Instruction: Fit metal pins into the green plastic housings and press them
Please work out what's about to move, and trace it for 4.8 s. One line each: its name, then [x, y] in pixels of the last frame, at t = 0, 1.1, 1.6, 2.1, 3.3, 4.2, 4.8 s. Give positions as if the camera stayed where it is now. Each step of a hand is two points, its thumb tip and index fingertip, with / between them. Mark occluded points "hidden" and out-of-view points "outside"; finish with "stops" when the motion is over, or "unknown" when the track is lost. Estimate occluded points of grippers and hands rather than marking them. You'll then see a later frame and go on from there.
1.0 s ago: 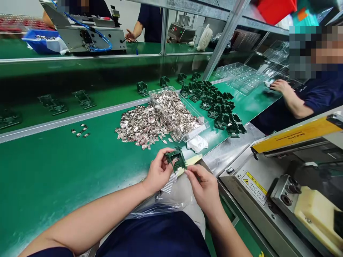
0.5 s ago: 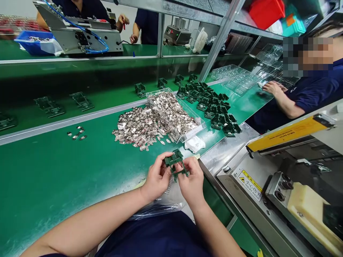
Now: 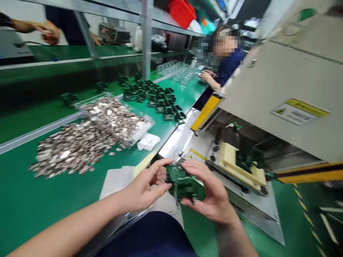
green plastic housing: [183, 183] [247, 160] stops
green plastic housing: [248, 158] [181, 170] [175, 162] [41, 107] [67, 102] stops
green plastic housing: outside outside outside outside outside [39, 196] [42, 199]
left hand: [170, 184]/[175, 162] [183, 183]/[187, 163] [165, 172]/[174, 155] [51, 107]/[27, 102] [24, 221]/outside [79, 199]/[72, 183] [78, 195]/[76, 186]

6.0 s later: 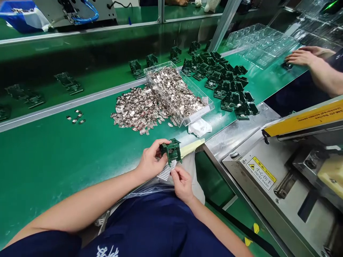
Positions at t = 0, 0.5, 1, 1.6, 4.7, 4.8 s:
green plastic housing: hidden hidden hidden outside [123, 67] [129, 66]
green plastic housing: [171, 151] [168, 148] [171, 150] [180, 158] hidden hidden
left hand: [167, 154]/[169, 143] [167, 150]/[167, 141] [167, 155]/[169, 143] [177, 161]/[178, 150] [120, 68]/[108, 57] [110, 69]/[97, 55]
right hand: [171, 170]/[168, 175] [177, 169]/[174, 173] [173, 152]/[171, 154] [179, 157]/[189, 155] [174, 128]/[166, 124] [175, 128]/[168, 124]

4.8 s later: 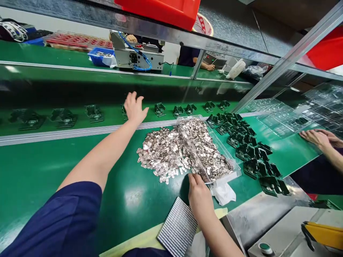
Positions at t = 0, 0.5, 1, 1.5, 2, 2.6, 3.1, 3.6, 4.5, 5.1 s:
green plastic housing: [125, 111] [127, 150] [109, 199] [154, 235] [155, 239] [157, 244] [194, 228] [197, 216] [198, 233] [212, 253]
left hand: [150, 111]/[144, 100] [139, 153]/[134, 139] [118, 211]/[111, 180] [162, 245]/[157, 212] [154, 235]/[155, 217] [158, 236]/[158, 220] [191, 227]/[192, 211] [198, 217]/[190, 197] [190, 231]/[192, 212] [204, 249]/[205, 227]
right hand: [195, 185]/[187, 175] [192, 184]/[188, 183] [172, 217]/[172, 214] [162, 231]/[159, 234] [160, 233]/[162, 234] [163, 238]/[168, 239] [207, 255]/[202, 249] [188, 247]/[181, 256] [199, 234]/[196, 234] [210, 248]/[218, 237]

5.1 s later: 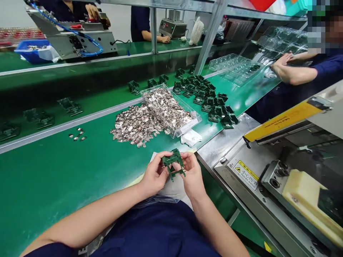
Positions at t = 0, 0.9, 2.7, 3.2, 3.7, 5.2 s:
green plastic housing: [332, 206] [332, 206] [134, 87] [113, 87] [124, 88] [124, 88]
green plastic housing: [174, 163] outside hidden hidden hidden hidden
green plastic housing: [70, 106] [70, 106] [70, 106] [70, 106] [70, 106] [111, 171]
left hand: [172, 167]/[172, 156] [300, 233]/[317, 204] [138, 94]/[128, 81] [119, 83]/[115, 81] [177, 177]/[176, 154] [110, 178]/[102, 164]
right hand: [174, 163]/[182, 158] outside unknown

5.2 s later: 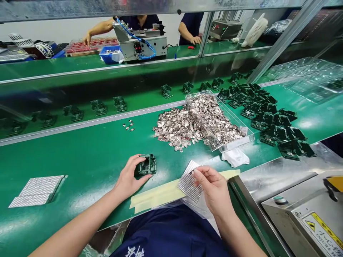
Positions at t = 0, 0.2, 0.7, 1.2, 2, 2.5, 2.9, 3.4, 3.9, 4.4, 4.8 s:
green plastic housing: [146, 165] [161, 169] [189, 177] [193, 183] [194, 186] [196, 188] [195, 186] [203, 195] [211, 180] [214, 177] [210, 175]
left hand: [149, 174]/[145, 159] [162, 175]/[154, 153] [192, 189]/[187, 169] [191, 186]/[190, 174] [191, 188]/[193, 175] [193, 190]/[194, 177] [194, 187]/[193, 176] [203, 197]/[202, 184] [212, 185]/[211, 170] [214, 184]/[215, 170] [210, 178]/[210, 166]
right hand: [196, 172]/[196, 172] [192, 177]/[191, 178] [195, 182]/[194, 184] [197, 183]/[197, 187] [199, 186]/[201, 192] [199, 187]/[202, 193] [200, 186]/[201, 188] [209, 197]/[210, 199] [203, 193]/[199, 202] [201, 195]/[196, 206] [203, 201]/[202, 208]

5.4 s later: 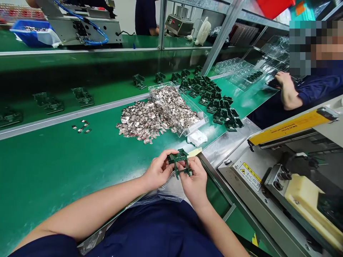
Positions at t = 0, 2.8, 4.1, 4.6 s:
green plastic housing: [331, 211] hidden [134, 84] [134, 84]
green plastic housing: [83, 96] [83, 96] [107, 153] [156, 156]
right hand: [180, 163]/[179, 166] [195, 150]/[192, 144] [161, 150]/[159, 151] [165, 162]/[165, 166]

